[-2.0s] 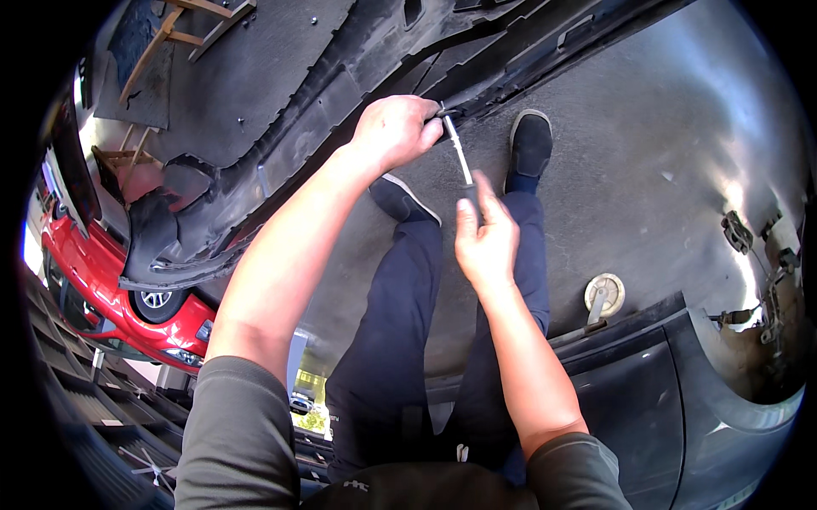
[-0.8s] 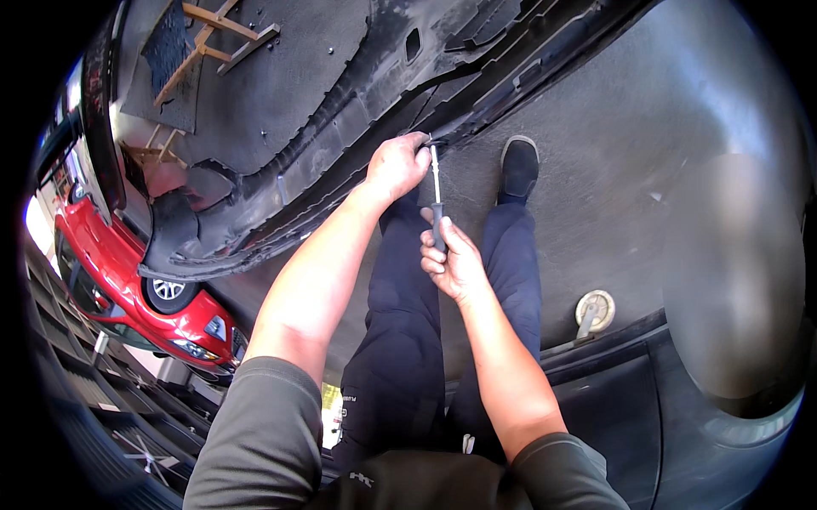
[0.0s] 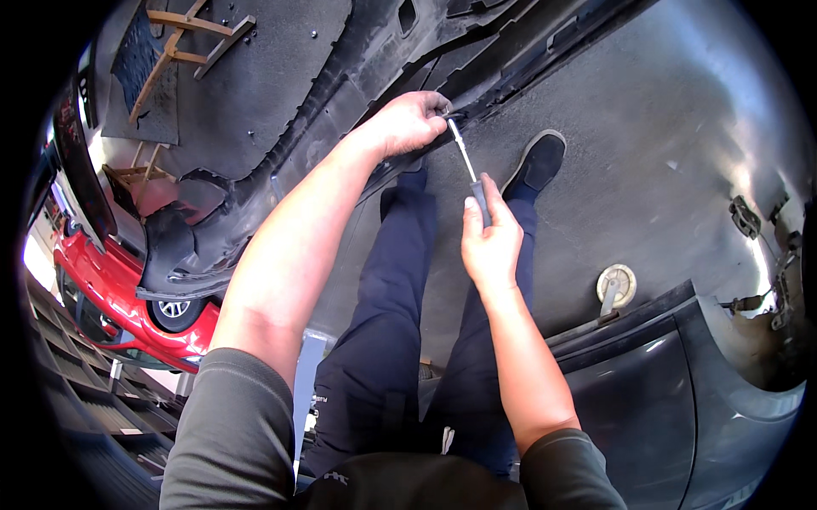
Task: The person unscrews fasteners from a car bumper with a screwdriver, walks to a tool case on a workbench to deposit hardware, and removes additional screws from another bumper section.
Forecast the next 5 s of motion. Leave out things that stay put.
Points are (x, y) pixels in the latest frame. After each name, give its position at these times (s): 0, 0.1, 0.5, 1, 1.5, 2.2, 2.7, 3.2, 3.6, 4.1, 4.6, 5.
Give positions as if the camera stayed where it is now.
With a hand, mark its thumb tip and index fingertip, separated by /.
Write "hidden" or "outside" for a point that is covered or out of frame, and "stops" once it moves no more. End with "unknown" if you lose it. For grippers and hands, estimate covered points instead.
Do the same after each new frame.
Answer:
socket screwdriver with dark handle: (474, 178) (476, 178) (475, 179) (469, 182) (468, 183) (455, 187) (467, 179) (463, 185) (455, 186) (466, 184) (467, 184) (473, 185)
right hand: (473, 197)/(486, 175) (476, 201)/(493, 177) (469, 210)/(480, 185) (468, 205)/(474, 180) (487, 199)/(473, 182) (471, 207)/(461, 186) (485, 200)/(468, 192) (457, 215)/(460, 191) (469, 214)/(458, 199) (471, 213)/(472, 192) (458, 217)/(481, 189) (476, 214)/(483, 195)

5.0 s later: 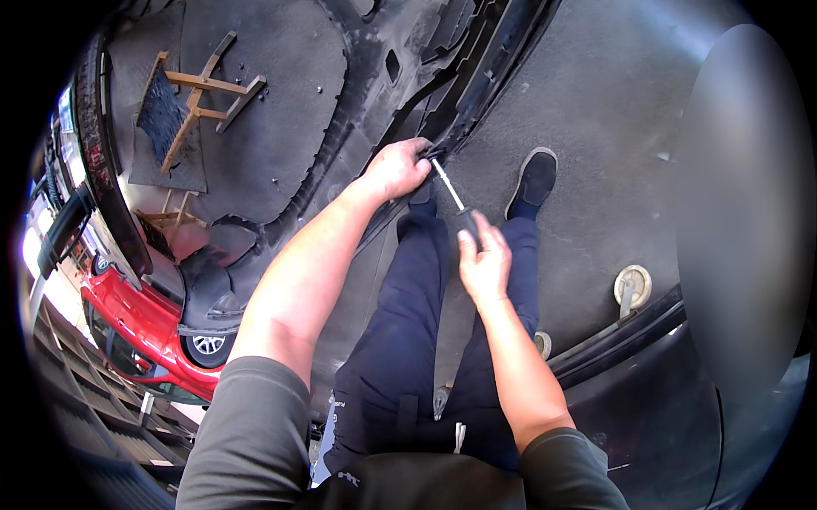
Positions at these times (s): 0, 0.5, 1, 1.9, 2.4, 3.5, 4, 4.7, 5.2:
left hand: (425, 161)/(428, 147) (421, 163)/(425, 148) (421, 164)/(425, 150) (415, 162)/(416, 148) (453, 199)/(449, 214) (465, 208)/(471, 210) (452, 210)/(458, 215) (457, 215)/(462, 219) (459, 209)/(456, 208)
right hand: (465, 230)/(470, 214) (452, 236)/(465, 215) (460, 233)/(455, 218) (457, 235)/(464, 211) (463, 242)/(469, 218) (484, 231)/(472, 235) (469, 234)/(450, 237) (476, 233)/(466, 232) (462, 234)/(464, 227)

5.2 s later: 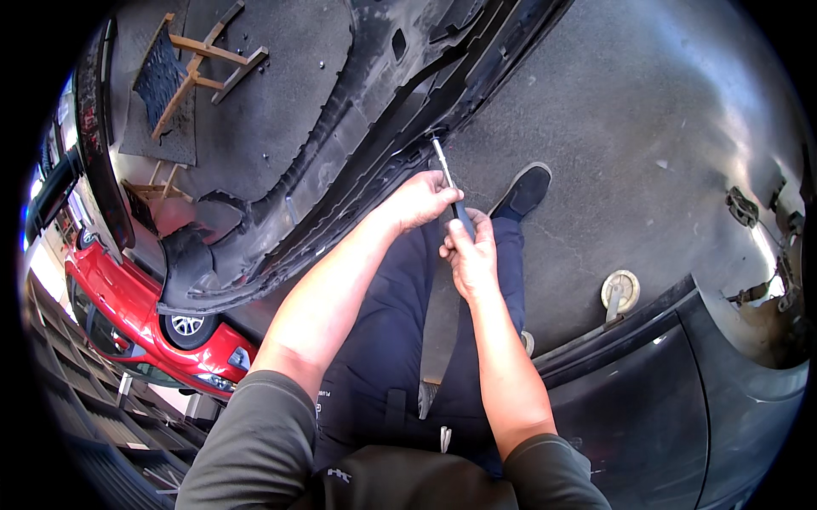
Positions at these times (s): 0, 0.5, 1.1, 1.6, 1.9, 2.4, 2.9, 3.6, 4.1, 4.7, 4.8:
socket screwdriver with dark handle: (453, 191) (460, 192) (459, 194) (460, 192) (457, 196) (458, 198) (479, 234) (637, 351) hidden hidden hidden
handful of small dark screws: hidden hidden hidden hidden hidden hidden (441, 171) (609, 324) hidden hidden hidden
left hand: (462, 194)/(458, 194) (430, 143)/(434, 150) (434, 138)/(434, 147) (430, 139)/(437, 143) (432, 140)/(436, 145) (432, 141)/(438, 147) (443, 158)/(445, 181) (650, 333)/(594, 335) unknown
right hand: (462, 220)/(466, 213) (465, 217)/(470, 206) (469, 218)/(465, 202) (467, 216)/(476, 200) (461, 219)/(463, 203) (460, 228)/(474, 204) (485, 263)/(491, 234) (627, 376)/(637, 348) outside/(724, 482) unknown

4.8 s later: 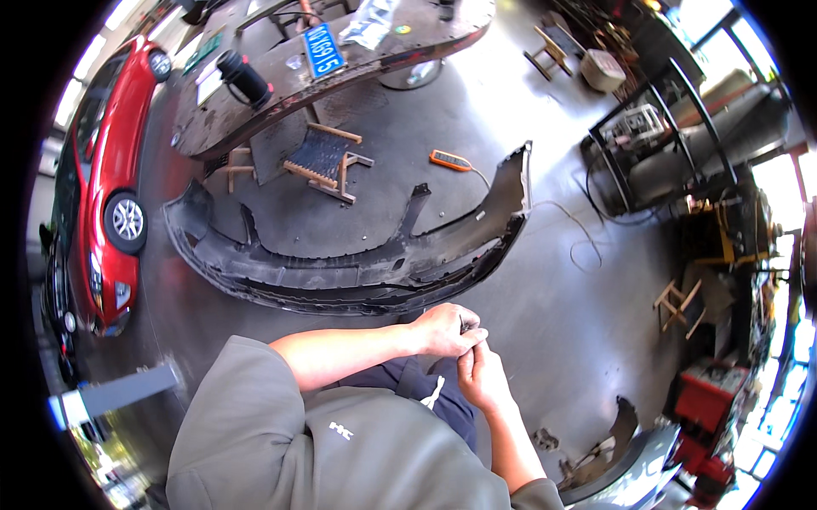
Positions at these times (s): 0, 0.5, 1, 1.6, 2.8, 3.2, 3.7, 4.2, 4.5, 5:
socket screwdriver with dark handle: (471, 337) hidden hidden hidden (115, 344) (99, 315) (93, 257) (110, 195) (122, 166) (144, 118)
handful of small dark screws: (462, 324) (439, 352) (399, 398) (258, 423) (115, 350) (99, 320) (90, 258) (90, 213) (91, 166) (107, 114)
left hand: (482, 332)/(466, 338) (458, 352)/(451, 358) (404, 401)/(408, 392) (255, 424)/(262, 422) (110, 346)/(119, 353) (98, 317)/(101, 327) (82, 273)/(83, 281) (90, 210)/(90, 213) (92, 162)/(91, 166) (108, 112)/(106, 116)
right hand: (465, 349)/(468, 338) (453, 382)/(452, 367) (416, 423)/(406, 409) (280, 439)/(281, 429) (114, 349)/(117, 343) (98, 319)/(100, 313) (91, 259)/(95, 257) (98, 194)/(103, 199) (125, 155)/(124, 164) (149, 110)/(147, 117)

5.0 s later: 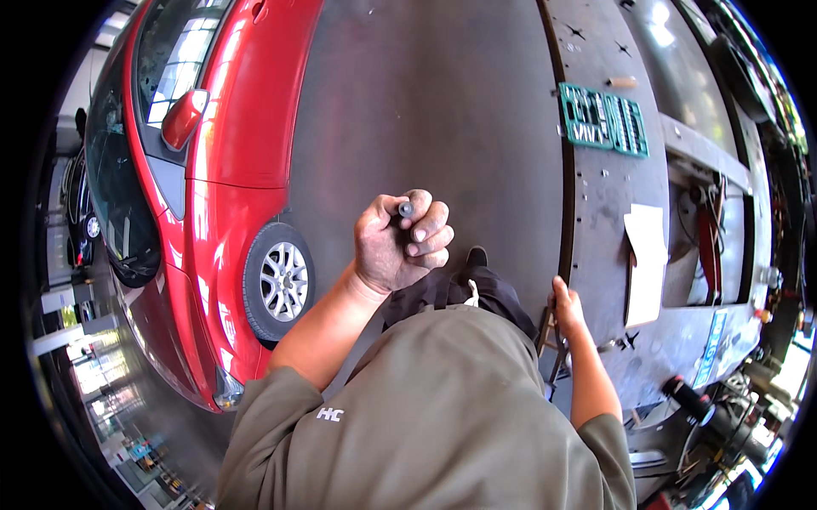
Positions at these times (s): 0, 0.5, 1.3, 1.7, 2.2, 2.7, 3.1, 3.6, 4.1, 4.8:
socket screwdriver with dark handle: (543, 296) (536, 133) outside outside outside outside outside outside outside outside
handful of small dark screws: (403, 217) outside outside outside outside outside outside outside outside outside
left hand: (406, 197)/(399, 225) outside/(354, 2) outside outside outside outside outside outside outside outside
right hand: (557, 277)/(554, 304) (528, 113)/(537, 140) outside outside outside outside outside outside outside outside

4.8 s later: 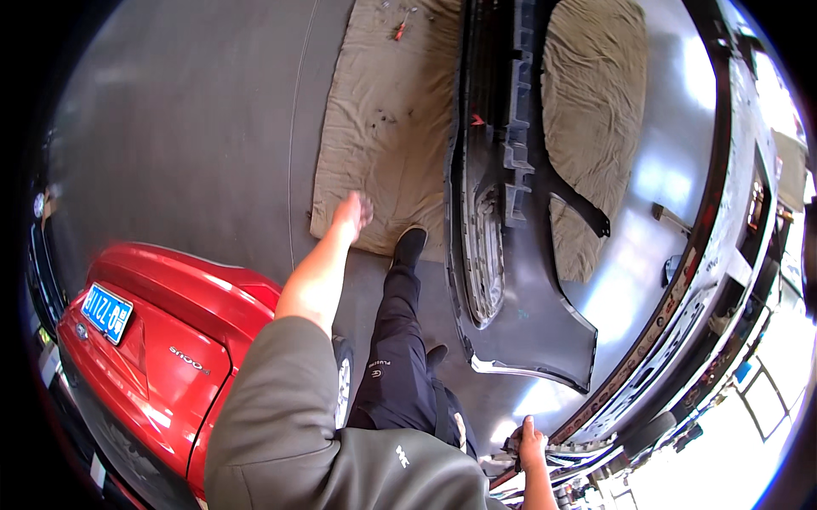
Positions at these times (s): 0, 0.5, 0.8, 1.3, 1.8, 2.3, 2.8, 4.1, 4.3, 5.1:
socket screwdriver with dark handle: (518, 437) (464, 472) (436, 469) (394, 475) (393, 491) (393, 501) hidden outside outside outside
left hand: (354, 193)/(367, 197) (389, 300)/(387, 306) (438, 338)/(429, 339) (530, 413)/(526, 410) (492, 483)/(490, 481) (469, 487)/(472, 482) outside outside outside outside
right hand: (531, 417)/(515, 438) (476, 457)/(463, 461) (449, 465)/(443, 462) (401, 474)/(399, 472) (396, 471)/(394, 467) (396, 501)/(397, 500) (389, 503)/(389, 502) outside outside outside

